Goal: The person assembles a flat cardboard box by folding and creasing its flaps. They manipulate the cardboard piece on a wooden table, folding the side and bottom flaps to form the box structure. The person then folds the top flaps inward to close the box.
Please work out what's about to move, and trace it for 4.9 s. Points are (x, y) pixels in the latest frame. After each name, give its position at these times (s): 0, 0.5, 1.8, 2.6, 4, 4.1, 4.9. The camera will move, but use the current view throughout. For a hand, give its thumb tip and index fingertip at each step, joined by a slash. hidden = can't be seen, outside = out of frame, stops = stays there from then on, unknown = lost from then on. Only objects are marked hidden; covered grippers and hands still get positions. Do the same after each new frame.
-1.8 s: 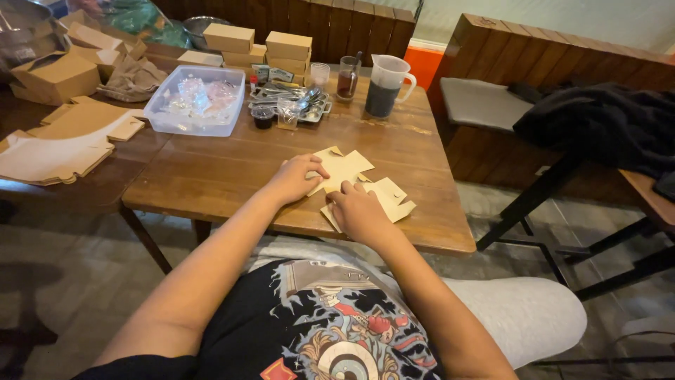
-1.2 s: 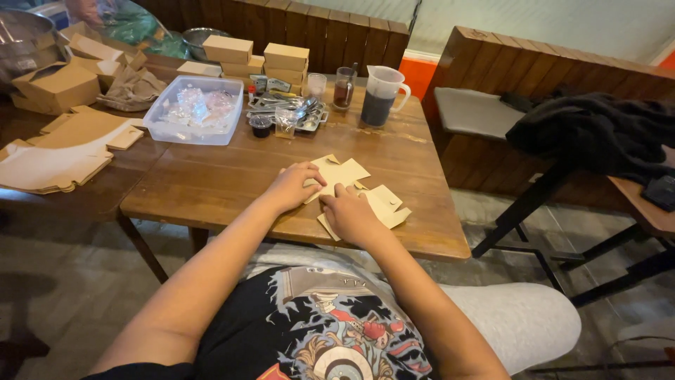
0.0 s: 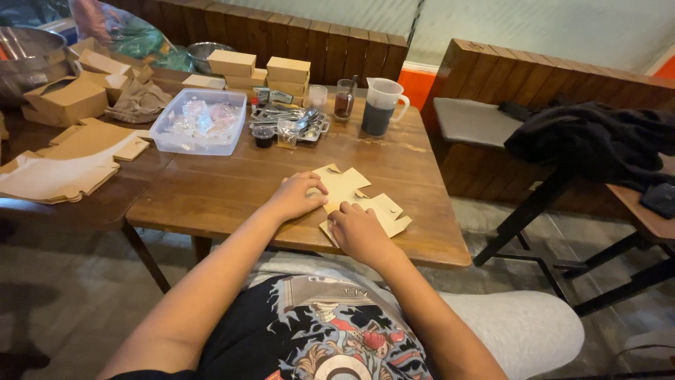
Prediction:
right hand: (332, 229)/(333, 222) (330, 223)/(330, 215) (331, 227)/(328, 218) (329, 217)/(326, 212) (330, 226)/(328, 220) (329, 222)/(327, 218) (329, 225)/(322, 214)

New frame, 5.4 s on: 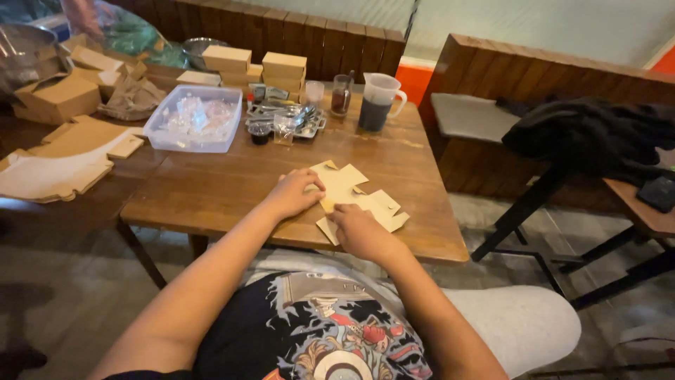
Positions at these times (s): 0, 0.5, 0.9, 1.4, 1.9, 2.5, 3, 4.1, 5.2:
right hand: (338, 230)/(330, 223) (338, 220)/(328, 214) (335, 216)/(326, 209) (345, 229)/(332, 223) (338, 217)/(326, 210) (347, 227)/(335, 223) (339, 218)/(325, 211) (340, 222)/(328, 217) (333, 219)/(319, 211)

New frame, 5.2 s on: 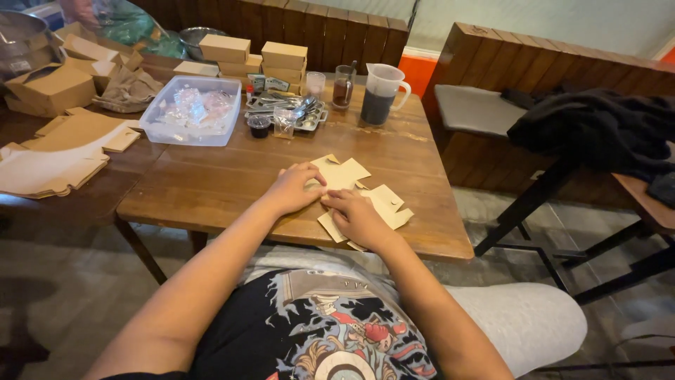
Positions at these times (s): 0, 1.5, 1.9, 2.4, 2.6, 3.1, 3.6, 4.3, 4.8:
right hand: (334, 212)/(320, 204) (325, 207)/(324, 205) (330, 211)/(324, 207) (339, 220)/(332, 216) (334, 218)/(330, 215) (328, 208)/(326, 203) (339, 221)/(332, 216) (333, 207)/(327, 201) (339, 217)/(331, 214)

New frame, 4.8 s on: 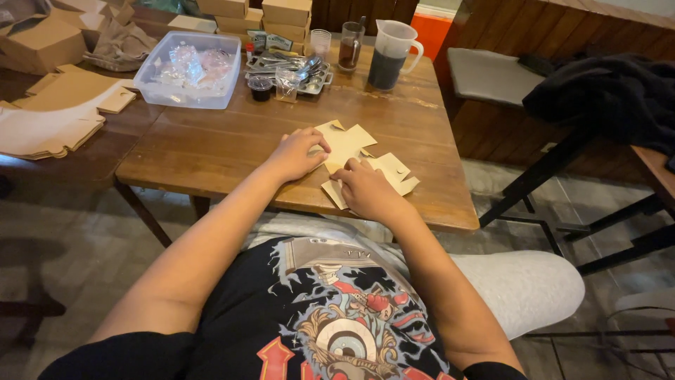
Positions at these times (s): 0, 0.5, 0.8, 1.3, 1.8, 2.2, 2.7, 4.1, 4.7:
flat brown cardboard box blank: (359, 161) (358, 161) (358, 161) (353, 160) (355, 159) (356, 160) (356, 160) (350, 176) (352, 175)
left hand: (326, 156)/(329, 153) (326, 155)/(329, 153) (325, 155)/(328, 152) (283, 149)/(302, 133) (309, 148)/(303, 126) (324, 150)/(317, 124) (321, 150)/(317, 130) (340, 169)/(351, 150) (340, 169)/(353, 149)
right hand: (345, 186)/(336, 183) (342, 182)/(333, 177) (338, 176)/(329, 169) (346, 188)/(336, 181) (343, 182)/(334, 175) (341, 183)/(332, 174) (339, 178)/(330, 169) (359, 169)/(355, 145) (367, 186)/(375, 149)

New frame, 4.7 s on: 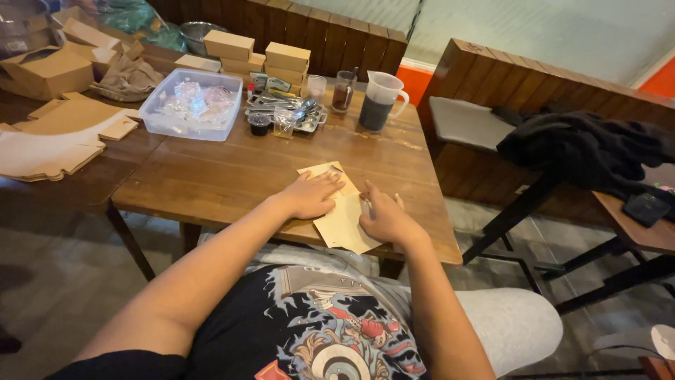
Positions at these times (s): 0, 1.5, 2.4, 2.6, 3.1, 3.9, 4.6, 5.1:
left hand: (332, 202)/(345, 184) (327, 195)/(304, 159) (321, 191)/(313, 171) stops
right hand: (359, 219)/(366, 184) (363, 209)/(363, 189) (368, 209)/(363, 201) (367, 215)/(360, 209) (359, 218)/(356, 205) (361, 219)/(357, 204) (368, 223)/(360, 209) (363, 218)/(357, 202)

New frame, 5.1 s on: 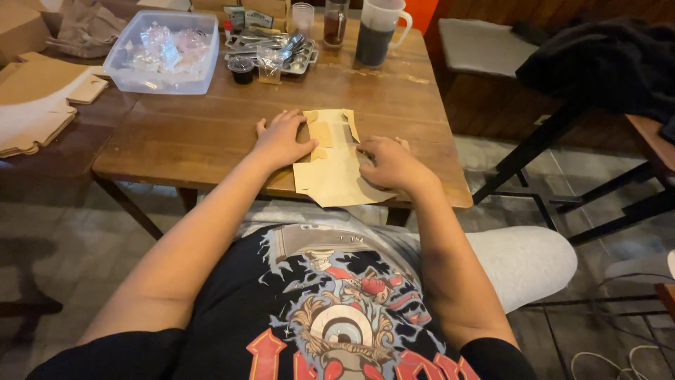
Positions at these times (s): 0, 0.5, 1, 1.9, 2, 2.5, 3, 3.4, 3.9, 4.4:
flat brown cardboard box blank: (335, 158) (336, 160) (335, 159) (342, 150) (344, 146) (347, 147) (350, 166) (351, 174) (342, 175) (335, 176)
left hand: (317, 140)/(306, 119) (316, 142)/(314, 118) (316, 142)/(315, 110) (337, 93)/(339, 87) (341, 88)/(343, 81) (327, 131)/(329, 122) (325, 146)/(335, 135) (322, 159)/(330, 152) (312, 152)/(323, 149) (308, 130)/(321, 127)
right hand: (364, 168)/(357, 150) (366, 166)/(357, 150) (357, 150)/(353, 145) (359, 147)/(377, 122) (361, 148)/(371, 124) (365, 149)/(366, 137) (365, 165)/(364, 150) (372, 164)/(369, 155) (364, 166)/(363, 155) (366, 162)/(355, 158)

